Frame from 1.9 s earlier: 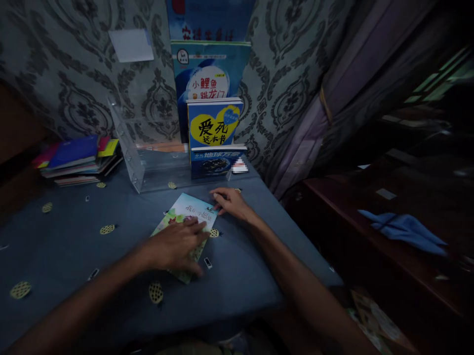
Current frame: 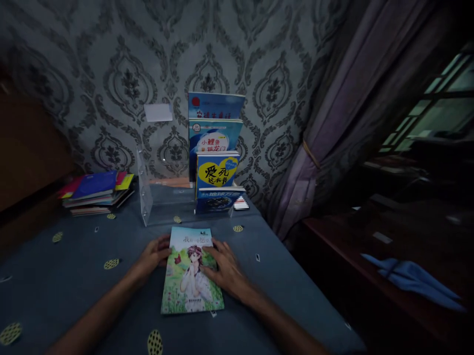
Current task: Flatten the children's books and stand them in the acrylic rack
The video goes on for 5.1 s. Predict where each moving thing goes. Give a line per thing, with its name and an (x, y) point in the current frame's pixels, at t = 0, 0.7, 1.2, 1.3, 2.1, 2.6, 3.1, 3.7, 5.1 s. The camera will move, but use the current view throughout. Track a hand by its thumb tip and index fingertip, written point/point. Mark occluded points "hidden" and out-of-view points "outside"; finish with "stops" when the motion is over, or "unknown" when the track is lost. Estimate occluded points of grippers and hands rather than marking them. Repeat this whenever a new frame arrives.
light green book with girl on cover: (192, 268) (214, 255) (226, 186) (226, 184) (216, 197) stops
left hand: (177, 248)/(176, 238) (191, 257)/(202, 246) (201, 191)/(203, 193) (201, 188)/(203, 189) (199, 195)/(195, 195) (198, 191)/(196, 193) (198, 192)/(196, 193) (198, 193)/(196, 194) (182, 200)/(180, 201)
right hand: (202, 268)/(201, 248) (235, 250)/(236, 255) (239, 191)/(239, 190) (238, 187)/(238, 187) (234, 195)/(232, 189) (234, 195)/(230, 193) (234, 195)/(231, 193) (233, 198)/(230, 191) (231, 206)/(232, 193)

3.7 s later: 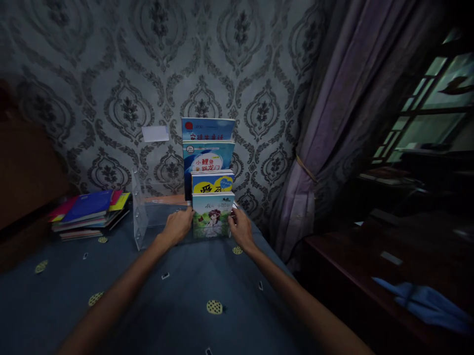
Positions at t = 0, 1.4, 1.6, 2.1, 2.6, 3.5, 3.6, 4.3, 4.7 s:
thin dark blue booklet: (89, 205) (89, 205) (89, 205) (90, 202) (94, 203) (104, 304) (110, 305) (160, 321) (156, 320)
left hand: (193, 213)/(191, 214) (176, 222)/(174, 222) (134, 220)/(135, 221) (103, 214)/(93, 206) (103, 211)/(102, 209) (121, 336)/(134, 320) (127, 340)/(139, 322) (179, 300)/(188, 283) (175, 276)/(182, 265)
right hand: (230, 217)/(226, 210) (228, 226)/(228, 212) (228, 229)/(229, 215) (222, 250)/(223, 239) (220, 254)/(218, 248) (215, 261)/(210, 257) (214, 261)/(209, 257) (187, 310)/(182, 285) (186, 316)/(180, 288)

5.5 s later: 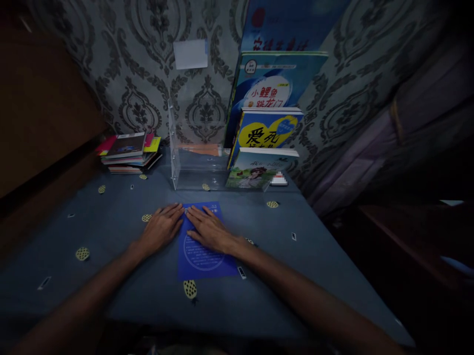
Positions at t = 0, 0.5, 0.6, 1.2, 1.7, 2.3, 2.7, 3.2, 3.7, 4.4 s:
thin dark blue booklet: (205, 246) (205, 246) (205, 246) (205, 246) (205, 246) (205, 246) (205, 246) (205, 246) (205, 248) (222, 256)
left hand: (181, 219)/(186, 210) (182, 225)/(188, 217) (182, 233)/(188, 226) (182, 289)/(196, 280) (232, 285)/(242, 277) (186, 234)/(188, 212) (188, 234)/(188, 211) (187, 234)/(186, 212) (194, 206)/(184, 205) (203, 237)/(200, 228)
right hand: (187, 233)/(183, 214) (214, 219)/(210, 206) (213, 219)/(210, 206) (214, 220)/(209, 206) (214, 220)/(210, 206) (185, 240)/(178, 226) (212, 223)/(209, 207) (228, 289)/(210, 273) (224, 285)/(210, 274) (237, 238)/(233, 219)

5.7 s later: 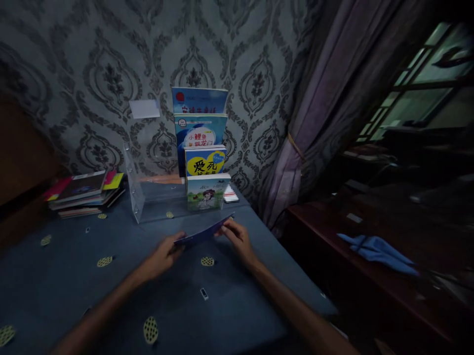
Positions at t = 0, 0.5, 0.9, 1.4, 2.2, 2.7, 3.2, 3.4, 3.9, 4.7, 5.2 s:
thin dark blue booklet: (204, 233) (206, 192) stops
glossy book with blue front and brown back: (82, 185) (82, 185) (82, 185) (82, 185) (82, 185) (82, 185) (82, 185) (84, 185) (84, 187) (87, 214) (119, 271)
left hand: (183, 245)/(188, 243) (189, 194)/(192, 194) (187, 193)/(190, 194) (188, 196)/(189, 193) (190, 197)/(189, 197) (187, 202)/(187, 197) (99, 192)/(96, 187) (92, 197)/(84, 187) (87, 198)/(88, 193) (80, 237)/(89, 231) (124, 302)/(125, 299)
right hand: (220, 226)/(218, 232) (225, 190)/(220, 191) (223, 189)/(219, 192) (223, 195)/(222, 194) (223, 198)/(220, 188) (224, 202)/(223, 192) unknown

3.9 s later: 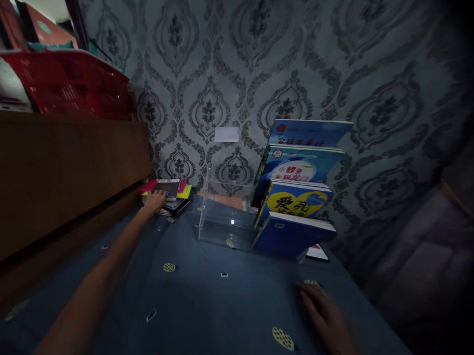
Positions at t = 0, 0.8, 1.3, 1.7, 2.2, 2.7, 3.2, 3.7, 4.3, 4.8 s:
glossy book with blue front and brown back: (166, 191) (166, 216) (182, 289) (229, 306) (230, 310) stops
left hand: (165, 201)/(166, 196) (157, 234)/(163, 232) (181, 329)/(181, 326) outside outside/(240, 351) (220, 303)/(223, 286) (217, 266)/(219, 259) (217, 267)/(226, 261) (235, 273)/(254, 276) (242, 296)/(264, 308)
right hand: (301, 291)/(294, 290) (298, 292)/(291, 289) (292, 294)/(284, 289) (255, 301)/(242, 289) (220, 284)/(210, 269) (236, 279)/(230, 262) (248, 281)/(240, 267) (255, 277)/(246, 258) (260, 273)/(254, 250) (257, 277)/(251, 254)

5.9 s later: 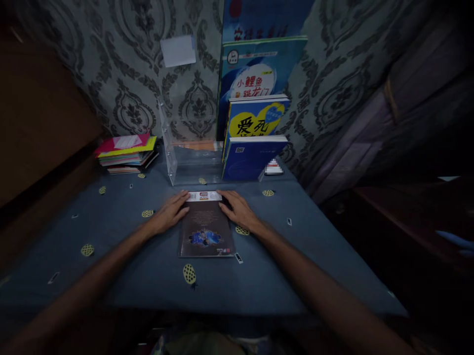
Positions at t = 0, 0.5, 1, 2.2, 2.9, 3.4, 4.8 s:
glossy book with blue front and brown back: (205, 224) (206, 226) (213, 273) (211, 212) (213, 219) stops
left hand: (189, 211)/(194, 196) (184, 270)/(196, 236) (179, 316)/(199, 291) (193, 192)/(189, 180) (195, 202)/(196, 197) (199, 197)/(204, 195) (220, 228)/(238, 227)
right hand: (219, 204)/(213, 192) (219, 205)/(212, 197) (228, 244)/(217, 227) (233, 210)/(228, 205) (230, 212)/(223, 206) (229, 210)/(223, 205) (239, 203)/(234, 191)

